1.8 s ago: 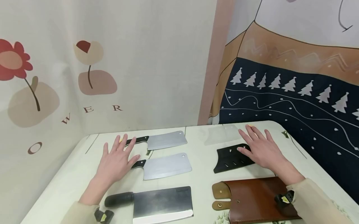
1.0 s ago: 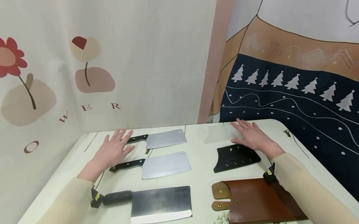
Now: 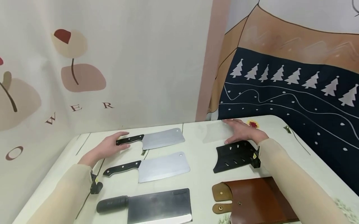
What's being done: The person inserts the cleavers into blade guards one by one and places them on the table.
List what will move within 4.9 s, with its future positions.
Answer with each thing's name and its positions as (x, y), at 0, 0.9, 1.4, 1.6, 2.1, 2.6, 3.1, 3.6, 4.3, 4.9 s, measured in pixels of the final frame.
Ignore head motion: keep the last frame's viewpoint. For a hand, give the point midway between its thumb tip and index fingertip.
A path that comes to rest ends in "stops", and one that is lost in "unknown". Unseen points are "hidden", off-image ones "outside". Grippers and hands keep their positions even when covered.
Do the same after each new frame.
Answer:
silver cleaver with riveted black handle: (153, 140) (153, 140) (153, 140) (151, 139) (148, 136) (157, 136) (169, 139) stops
translucent white blade guard: (218, 132) (218, 132) (219, 132) (219, 132) (218, 130) (221, 134) (221, 142) (219, 144) (217, 144) (215, 141)
left hand: (124, 140) (127, 139) (126, 139) (124, 140) (119, 141) (128, 140) (140, 142) stops
right hand: (219, 132) (215, 131) (217, 131) (217, 131) (219, 131) (221, 133) (218, 141) (216, 143) (214, 143) (212, 140)

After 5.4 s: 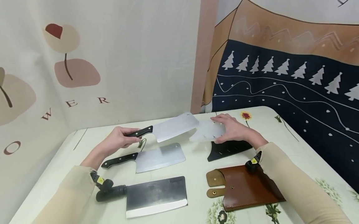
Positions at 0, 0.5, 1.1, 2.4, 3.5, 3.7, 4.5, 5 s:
silver cleaver with riveted black handle: (163, 131) (167, 138) (163, 142) (170, 139) (164, 140) (164, 140) (177, 138) (183, 138)
translucent white blade guard: (209, 131) (214, 132) (213, 135) (208, 136) (205, 137) (205, 136) (198, 136) (197, 137)
left hand: (135, 136) (136, 141) (133, 144) (141, 138) (136, 140) (136, 138) (149, 136) (156, 139)

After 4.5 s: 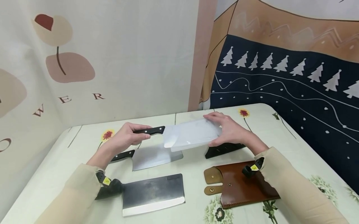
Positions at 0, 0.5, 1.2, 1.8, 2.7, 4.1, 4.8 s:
silver cleaver with riveted black handle: (175, 136) (181, 136) (179, 128) stops
translucent white blade guard: (196, 134) (195, 135) (191, 125) (187, 124) (191, 125) stops
left hand: (146, 134) (153, 137) (145, 127) (140, 126) (129, 130) (115, 158) (117, 159)
right hand: (201, 129) (199, 129) (195, 123) (190, 122) (208, 129) (225, 142) unknown

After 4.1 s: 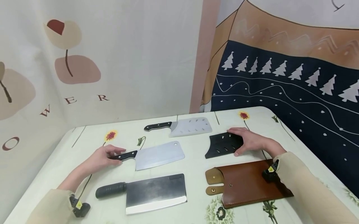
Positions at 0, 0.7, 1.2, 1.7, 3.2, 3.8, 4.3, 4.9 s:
silver cleaver with riveted black handle: (146, 157) (146, 158) (146, 158) (146, 153) (149, 150) (148, 151) (149, 150) (152, 148)
black slotted blade guard: (225, 144) (225, 145) (225, 145) (227, 144) (222, 143) (222, 142) (220, 144) (216, 147)
left hand: (119, 157) (120, 158) (119, 158) (119, 155) (121, 152) (121, 153) (121, 152) (125, 151)

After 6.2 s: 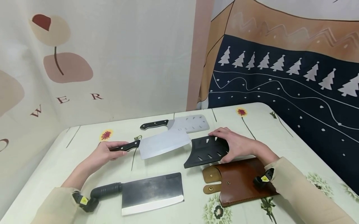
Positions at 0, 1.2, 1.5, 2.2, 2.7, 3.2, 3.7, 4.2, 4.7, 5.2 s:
silver cleaver with riveted black handle: (151, 147) (151, 145) (151, 145) (155, 147) (155, 151) (158, 155) (158, 154) (163, 157) stops
black slotted blade guard: (208, 151) (204, 143) (205, 142) (208, 142) (209, 143) (210, 146) (211, 146) (215, 148) (218, 150) (218, 150)
left hand: (122, 150) (123, 151) (124, 152) (127, 155) (127, 157) (129, 158) (130, 158) (135, 160) stops
right hand: (209, 149) (206, 142) (207, 140) (210, 140) (211, 141) (212, 143) (213, 143) (217, 146) stops

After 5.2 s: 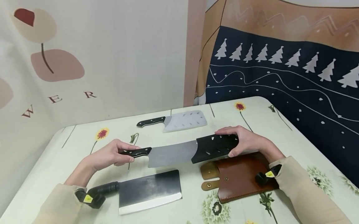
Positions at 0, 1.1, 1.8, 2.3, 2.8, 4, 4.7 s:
silver cleaver with riveted black handle: (161, 156) (164, 154) (173, 153) (176, 154) (180, 149) (176, 143) (175, 143)
black slotted blade guard: (215, 147) (213, 146) (205, 147) (199, 149) (195, 148) (187, 143) (186, 143)
left hand: (133, 157) (135, 156) (144, 155) (150, 157) (154, 153) (137, 146) (136, 146)
right hand: (216, 145) (214, 143) (207, 144) (202, 146) (198, 145) (190, 140) (189, 140)

